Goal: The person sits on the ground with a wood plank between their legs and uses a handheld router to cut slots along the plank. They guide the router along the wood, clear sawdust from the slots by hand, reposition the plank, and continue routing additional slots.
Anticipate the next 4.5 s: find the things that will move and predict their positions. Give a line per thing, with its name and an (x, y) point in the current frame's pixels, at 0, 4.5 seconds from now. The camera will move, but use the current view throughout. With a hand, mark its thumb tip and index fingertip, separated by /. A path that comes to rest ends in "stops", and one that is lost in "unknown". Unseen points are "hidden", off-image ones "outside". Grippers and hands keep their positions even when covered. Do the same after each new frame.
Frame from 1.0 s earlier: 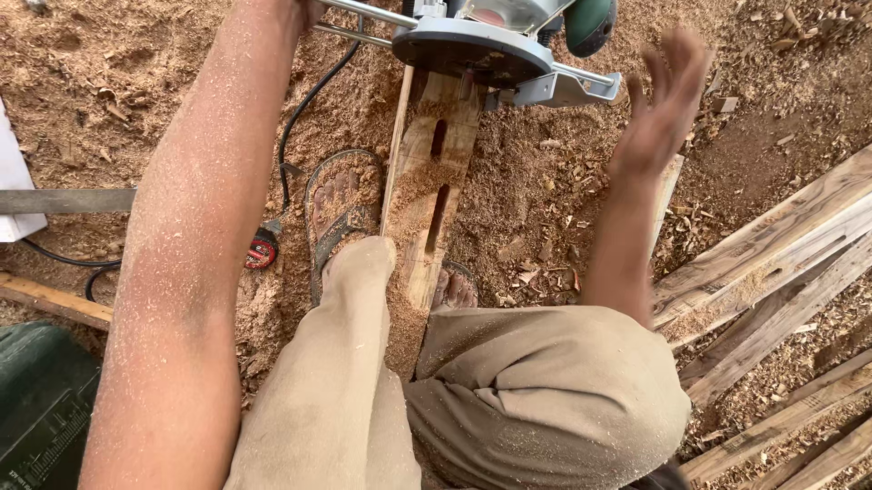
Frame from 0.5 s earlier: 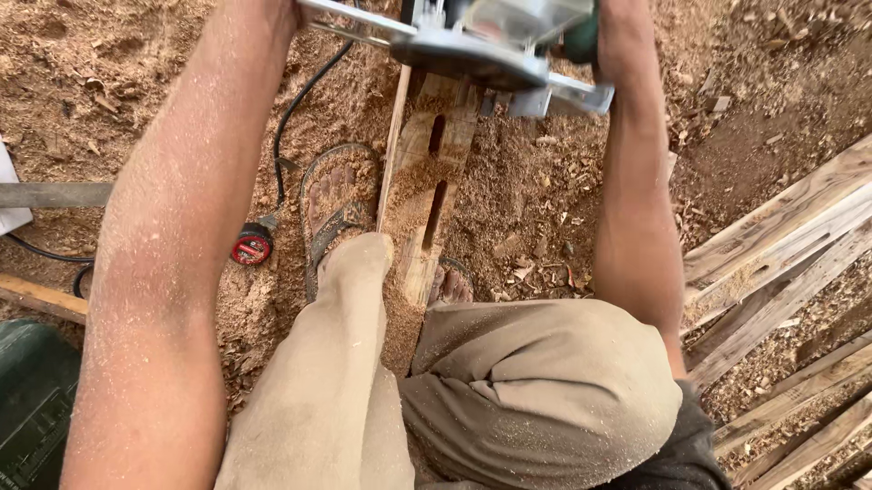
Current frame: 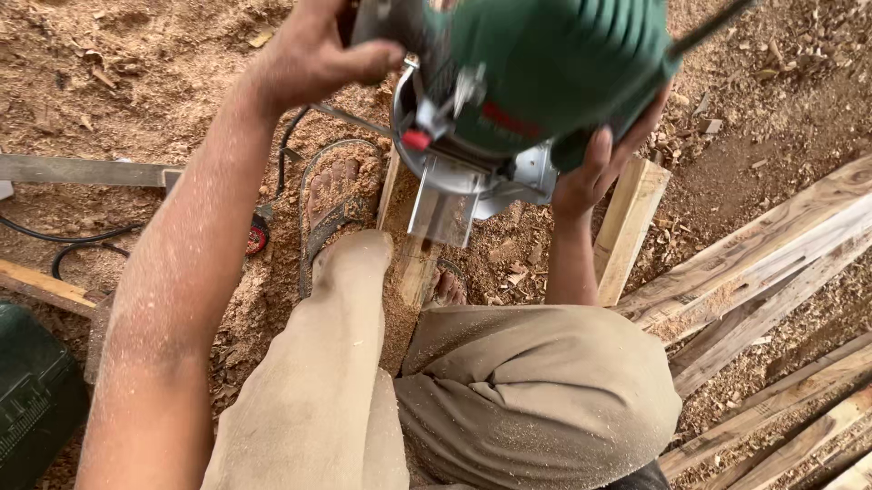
green Bosch plunge router: (511, 88) (493, 123)
left hand: (394, 63)/outside (406, 88)/(378, 32)
right hand: (601, 136)/(660, 90) (600, 132)/(620, 98)

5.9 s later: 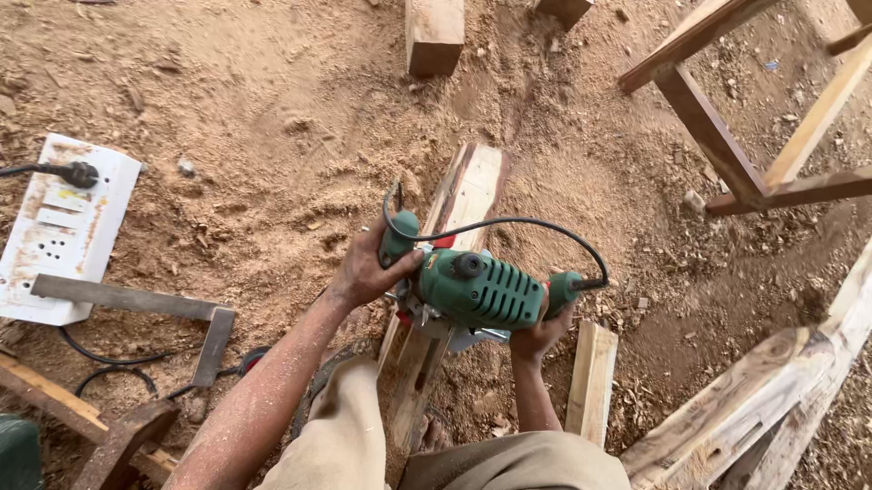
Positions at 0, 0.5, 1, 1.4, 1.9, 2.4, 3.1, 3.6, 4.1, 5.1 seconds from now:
green Bosch plunge router: (467, 289) (467, 281) (466, 277) (459, 297) (454, 306) (451, 306) (456, 286) (464, 289) (449, 231) (284, 200)
left hand: (421, 257)/(409, 223) (422, 248)/(412, 218) (420, 245)/(411, 219) (411, 264)/(401, 230) (406, 275)/(397, 241) (404, 277)/(395, 240) (409, 260)/(399, 223) (411, 255)/(397, 222) (364, 177)/(373, 201) (232, 156)/(235, 175)
right hand: (544, 293)/(563, 275) (543, 281)/(557, 267) (539, 277)/(551, 264) (532, 292)/(543, 280) (529, 303)/(542, 286) (528, 305)/(544, 286) (539, 298)/(553, 271) (544, 305)/(534, 285) (549, 217)/(534, 212) (439, 362)/(420, 303)

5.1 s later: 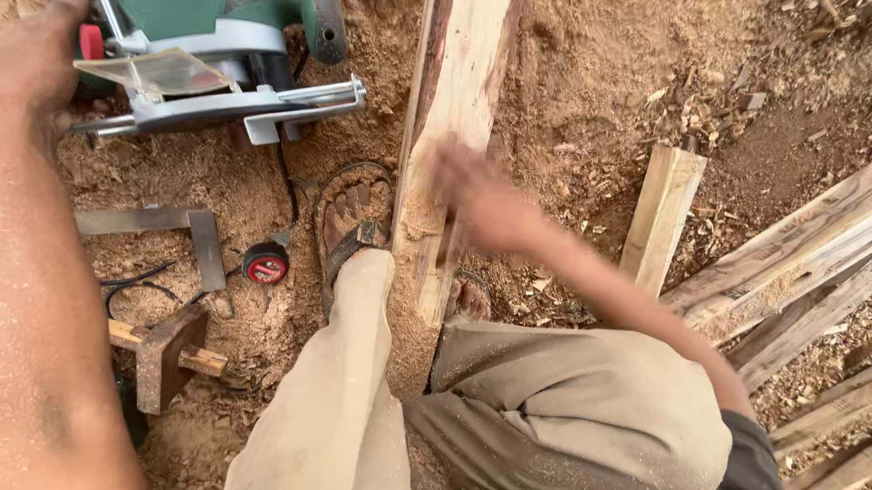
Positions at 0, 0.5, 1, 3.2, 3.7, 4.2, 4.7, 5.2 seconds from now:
green Bosch plunge router: (204, 34) (197, 34) (190, 24) (200, 46) (196, 32) (181, 4) (202, 28) (225, 44)
wood plank with routed slots: (429, 184) (429, 184) (429, 184) (429, 184) (429, 184) (429, 184) (452, 180) (458, 208)
left hand: outside/(114, 9) outside/(108, 17) outside/(110, 13) outside outside outside/(108, 11) (91, 14)/(90, 39) (94, 30)/(88, 55)
right hand: (465, 219)/(430, 152) (435, 200)/(455, 147) (436, 182)/(451, 166) (441, 199)/(456, 159) (573, 9)/(587, 6) outside outside outside

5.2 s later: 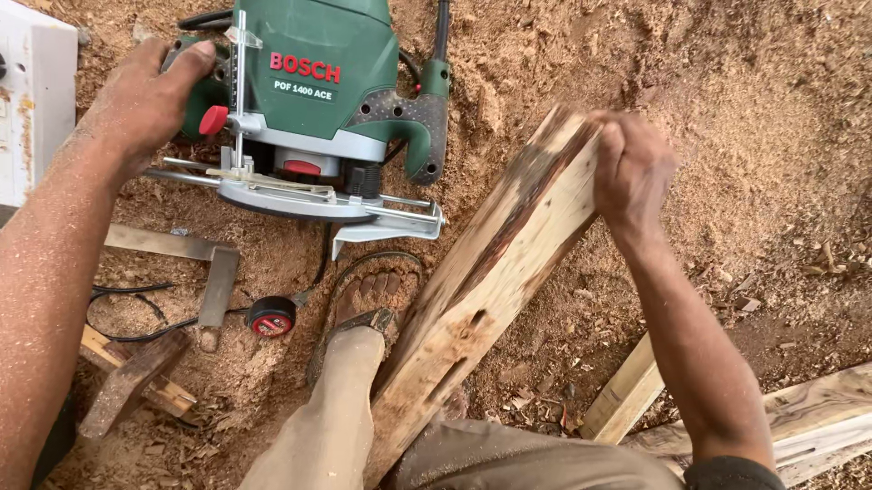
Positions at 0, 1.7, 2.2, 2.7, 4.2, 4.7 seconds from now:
green Bosch plunge router: (313, 95) hidden hidden (331, 156) hidden (708, 176)
wood plank with routed slots: (470, 306) (456, 333) stops
right hand: (618, 126)/(599, 123) (500, 95)/(508, 107) (491, 97)/(486, 132) (439, 113)/(446, 112) unknown

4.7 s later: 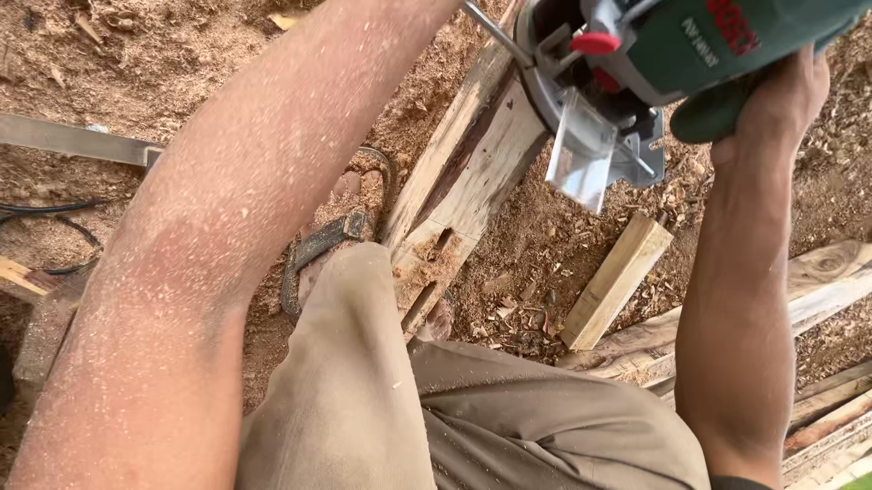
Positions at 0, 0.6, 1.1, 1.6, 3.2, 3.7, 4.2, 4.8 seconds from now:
green Bosch plunge router: (688, 48) (629, 72) (637, 72) (646, 63) (647, 28) (640, 35) (657, 44) (676, 38)
right hand: (810, 23)/(784, 21) (768, 71)/(761, 65) (772, 69)/(755, 57) (773, 63)/(759, 50) (808, 5)/(778, 15) (796, 4)/(775, 24) (786, 41)/(781, 27) (770, 73)/(771, 59)

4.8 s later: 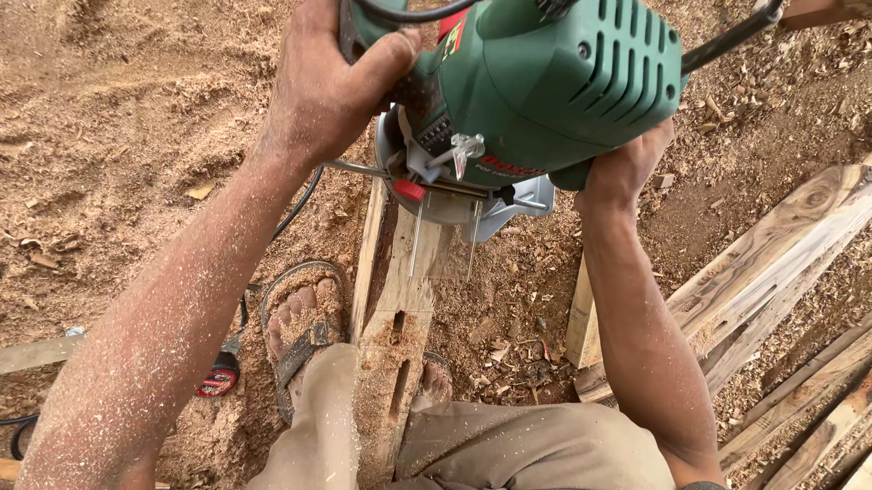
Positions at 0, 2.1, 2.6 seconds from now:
left hand: (399, 49)/(380, 4) (386, 25)/(378, 20) (400, 52)/(375, 27)
right hand: (621, 95)/(622, 79) (620, 49)/(611, 40) (621, 100)/(632, 77)

